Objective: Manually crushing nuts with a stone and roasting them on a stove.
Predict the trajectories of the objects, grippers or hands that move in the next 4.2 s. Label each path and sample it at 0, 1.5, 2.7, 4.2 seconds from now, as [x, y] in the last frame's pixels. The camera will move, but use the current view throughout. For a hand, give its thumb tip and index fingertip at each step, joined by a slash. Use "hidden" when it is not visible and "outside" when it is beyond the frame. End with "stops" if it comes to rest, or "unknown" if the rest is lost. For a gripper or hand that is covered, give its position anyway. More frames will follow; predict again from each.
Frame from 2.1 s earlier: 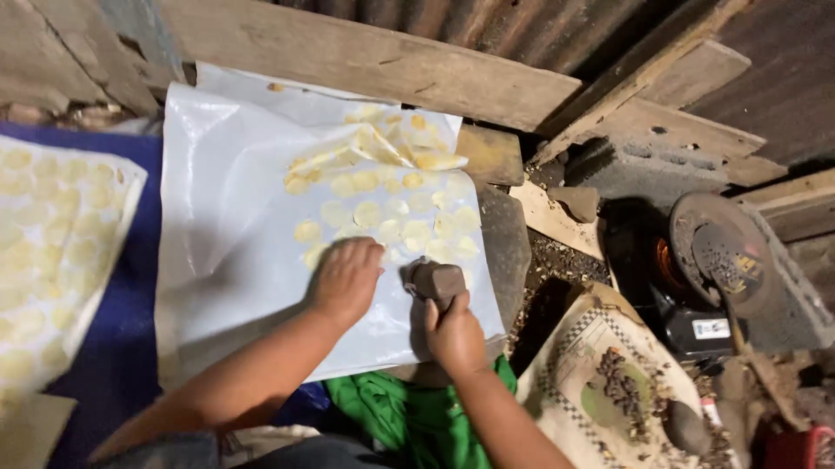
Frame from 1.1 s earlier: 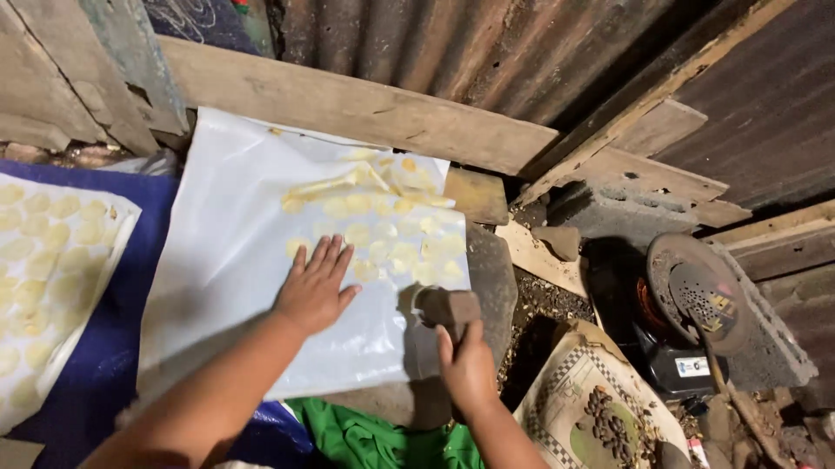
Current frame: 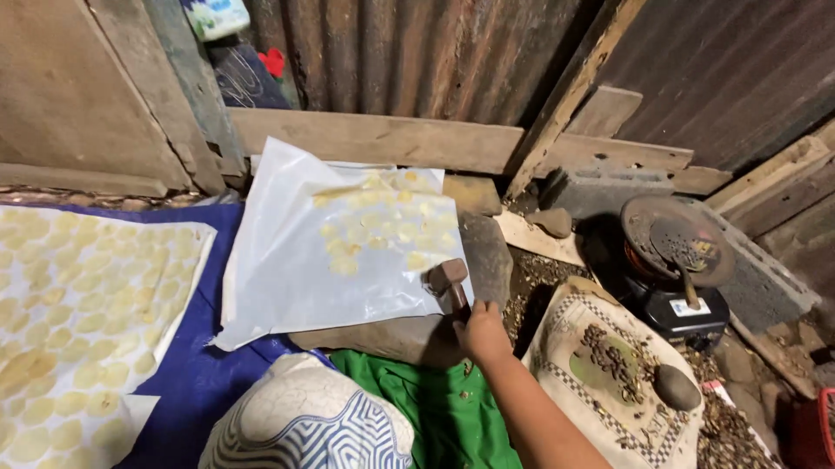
perforated metal skimmer with wooden handle: [681, 263] [681, 263] [698, 275] [705, 271]
left hand: [312, 426]/[321, 412] [420, 342]/[448, 315] [568, 428]/[560, 420] [624, 386]/[622, 380]
right hand: [454, 325]/[475, 307] [607, 323]/[618, 323] [708, 308]/[700, 301] [683, 377]/[690, 359]

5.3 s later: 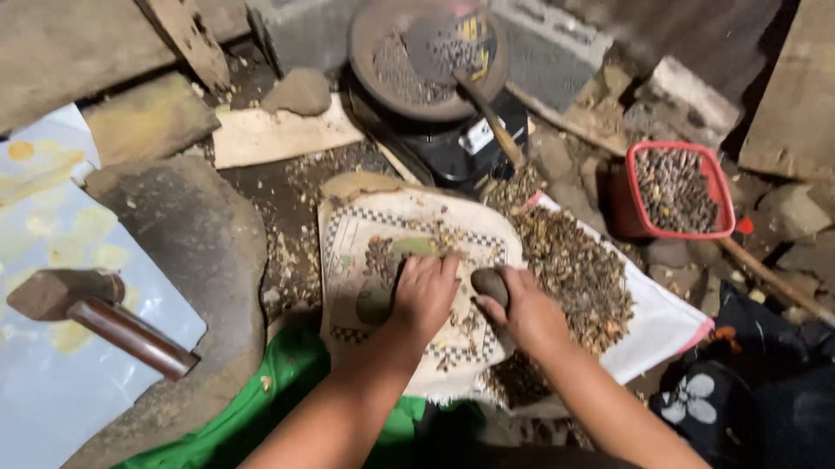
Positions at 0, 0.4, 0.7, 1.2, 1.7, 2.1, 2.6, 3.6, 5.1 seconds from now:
round grey crushing stone: [489, 285] [457, 278] [471, 270] [446, 274] [448, 266] [463, 275] [453, 255] [426, 256] [460, 261]
left hand: [455, 282]/[456, 256] [430, 282]/[430, 265] [431, 280]/[431, 268] [419, 272]/[424, 260] [420, 271]/[422, 260] [431, 279]/[430, 270] [410, 260]/[412, 252] [411, 313]/[366, 262] [420, 263]/[422, 246]
right hand: [485, 297]/[501, 270] [459, 292]/[462, 258] [465, 276]/[477, 252] [446, 293]/[451, 261] [444, 270]/[451, 243] [453, 290]/[459, 258] [443, 271]/[449, 239] [427, 271]/[428, 239] [456, 271]/[467, 244]

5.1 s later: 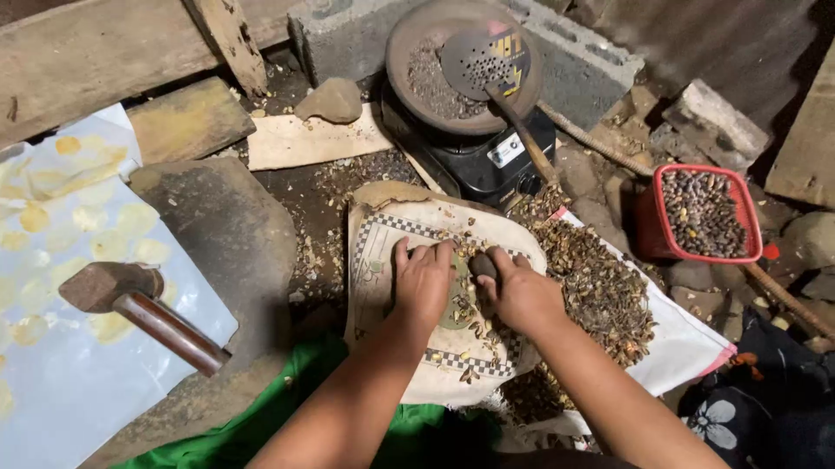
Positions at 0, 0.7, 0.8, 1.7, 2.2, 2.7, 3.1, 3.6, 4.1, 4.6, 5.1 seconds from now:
round grey crushing stone: [484, 267] [462, 251] [464, 248] [459, 251] [491, 214] [449, 209] [471, 203] [430, 237] [441, 226] [441, 228] [512, 262]
left hand: [447, 267]/[450, 251] [447, 312]/[417, 255] [448, 311]/[419, 256] [448, 311]/[423, 263] [449, 314]/[422, 268] [448, 311]/[422, 263] [449, 312]/[423, 265] [447, 311]/[416, 261] [448, 315]/[414, 263] [444, 293]/[432, 273] [465, 278]/[458, 266]
right hand: [483, 278]/[495, 251] [458, 256]/[469, 231] [459, 254]/[469, 235] [467, 264]/[468, 235] [490, 219]/[498, 193] [453, 215]/[460, 189] [469, 202]/[479, 190] [436, 239]/[442, 210] [439, 228]/[450, 203] [436, 240]/[453, 221] [506, 268]/[525, 248]

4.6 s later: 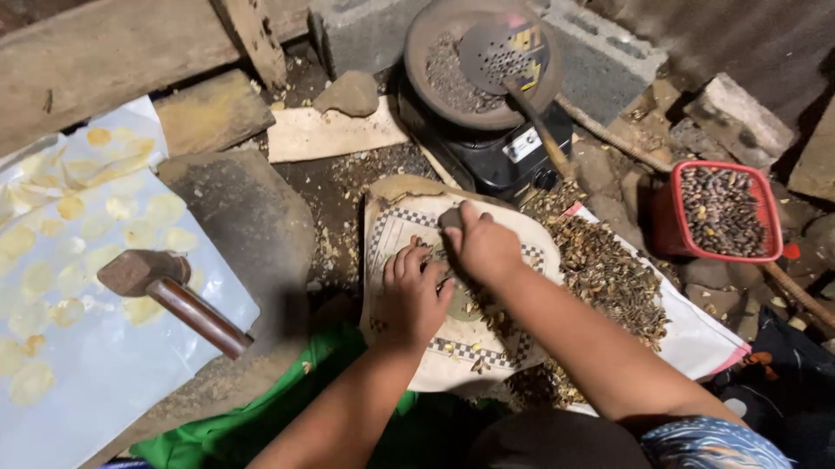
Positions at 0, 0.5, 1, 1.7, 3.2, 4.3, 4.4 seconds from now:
round grey crushing stone: [453, 223] [521, 257] [478, 263] [496, 248] [479, 271] [499, 265] [496, 262]
left hand: [455, 286]/[444, 266] [475, 272]/[469, 260] [458, 314]/[426, 265] [446, 295]/[438, 276] [438, 331]/[417, 293] stops
right hand: [448, 235]/[465, 216] [516, 263]/[535, 243] [485, 277]/[488, 246] [492, 253]/[505, 230] [475, 292]/[487, 262] [513, 266]/[499, 254] [509, 263]/[495, 250]

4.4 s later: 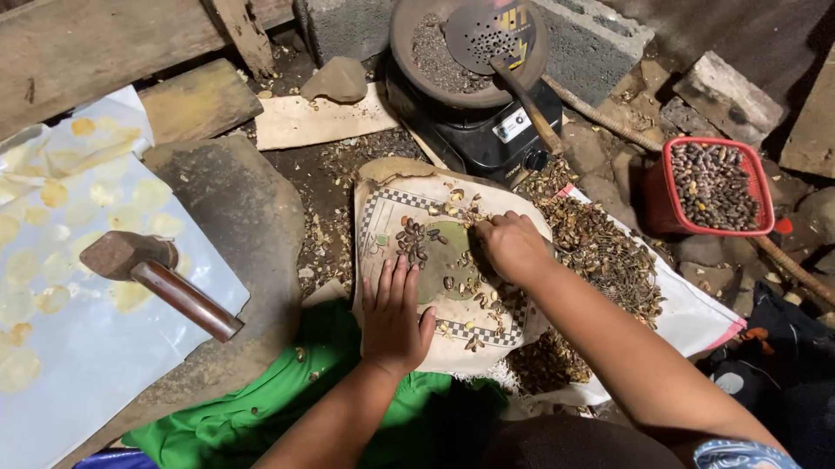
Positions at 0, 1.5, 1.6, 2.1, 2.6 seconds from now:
round grey crushing stone: [488, 240] [518, 279] stops
left hand: [433, 312]/[412, 267] [404, 261]/[414, 244] [410, 264]/[420, 249] [430, 299]/[431, 276] [415, 298]/[420, 296]
right hand: [501, 238]/[486, 227] [482, 265]/[474, 249] [455, 274]/[454, 261] [418, 283]/[431, 275] [545, 271]/[544, 268]

